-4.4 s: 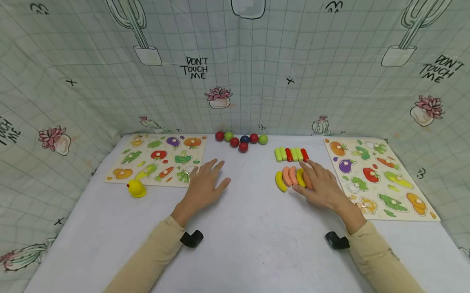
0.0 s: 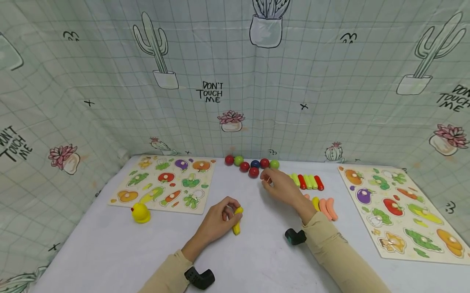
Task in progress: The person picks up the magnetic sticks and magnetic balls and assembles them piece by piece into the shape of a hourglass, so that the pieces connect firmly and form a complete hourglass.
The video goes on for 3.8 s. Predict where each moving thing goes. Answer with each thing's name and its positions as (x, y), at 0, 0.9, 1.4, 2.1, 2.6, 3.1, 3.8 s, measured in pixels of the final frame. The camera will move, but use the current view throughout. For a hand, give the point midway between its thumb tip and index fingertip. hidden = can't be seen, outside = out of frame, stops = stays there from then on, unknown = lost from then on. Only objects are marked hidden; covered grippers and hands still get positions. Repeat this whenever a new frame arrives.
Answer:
yellow curved magnetic stick: (237, 221) (237, 223) (237, 222) (238, 221) (241, 213) (248, 211) (246, 214)
red magnetic ball: (253, 173) (253, 172) (258, 174) (256, 185) (258, 190) (261, 192) (256, 196)
left hand: (242, 210) (243, 211) (243, 211) (243, 210) (247, 202) (253, 199) (251, 201)
right hand: (263, 181) (254, 172) (258, 173) (258, 183) (260, 188) (263, 190) (258, 195)

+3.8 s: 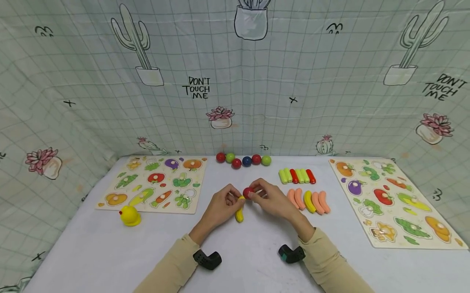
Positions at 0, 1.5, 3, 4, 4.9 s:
pink curved magnetic stick: (291, 198) hidden (290, 202) (278, 196) (268, 195)
right hand: (250, 192) (276, 185) (290, 198) (279, 194) (271, 196)

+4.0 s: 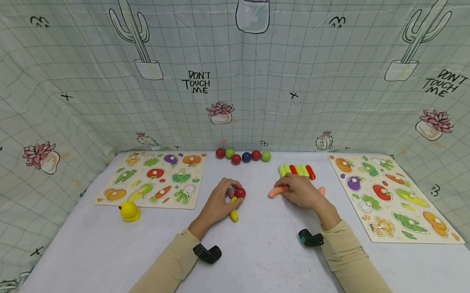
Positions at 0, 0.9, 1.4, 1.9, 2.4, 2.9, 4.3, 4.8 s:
yellow curved magnetic stick: (233, 210) (236, 211) (239, 213) (241, 215) (243, 218) (244, 221) (237, 229) (237, 230)
pink curved magnetic stick: (278, 190) (269, 190) (265, 191) (260, 194) (256, 195) (253, 196) (241, 199) (242, 201)
right hand: (279, 190) (270, 191) (267, 193) (262, 195) (259, 196) (256, 196) (253, 193) (264, 176)

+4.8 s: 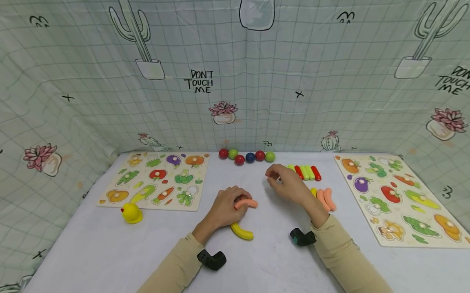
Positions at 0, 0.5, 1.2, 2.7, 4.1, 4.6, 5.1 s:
green magnetic ball: (269, 157) (269, 157) (269, 156) (269, 171) (263, 202) stops
right hand: (269, 177) (273, 155) (269, 155) (271, 170) (264, 200) (262, 202) (260, 201)

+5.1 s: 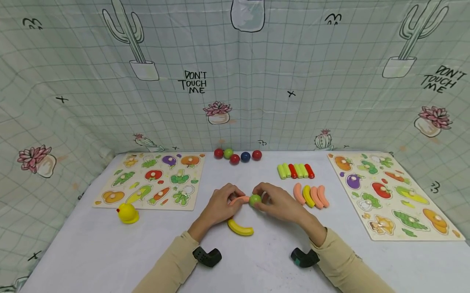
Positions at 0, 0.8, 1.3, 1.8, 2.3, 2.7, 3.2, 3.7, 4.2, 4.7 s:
pink curved magnetic stick: (297, 193) (297, 193) (297, 193) (297, 193) (297, 193) (297, 193) (295, 196) (287, 196) (280, 198) (273, 203)
right hand: (255, 199) (253, 200) (256, 197) (270, 187) (286, 185) (294, 190) (296, 193) (286, 194) (279, 198) (272, 202)

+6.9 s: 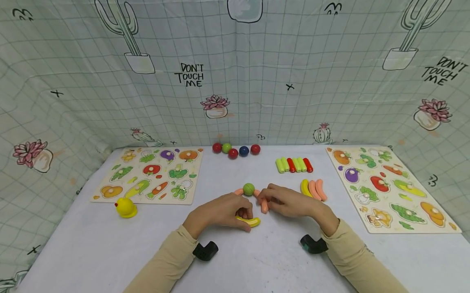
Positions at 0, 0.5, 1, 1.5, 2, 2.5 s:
right hand: (264, 203) (263, 196) (265, 176) (263, 165) (260, 160) (256, 153)

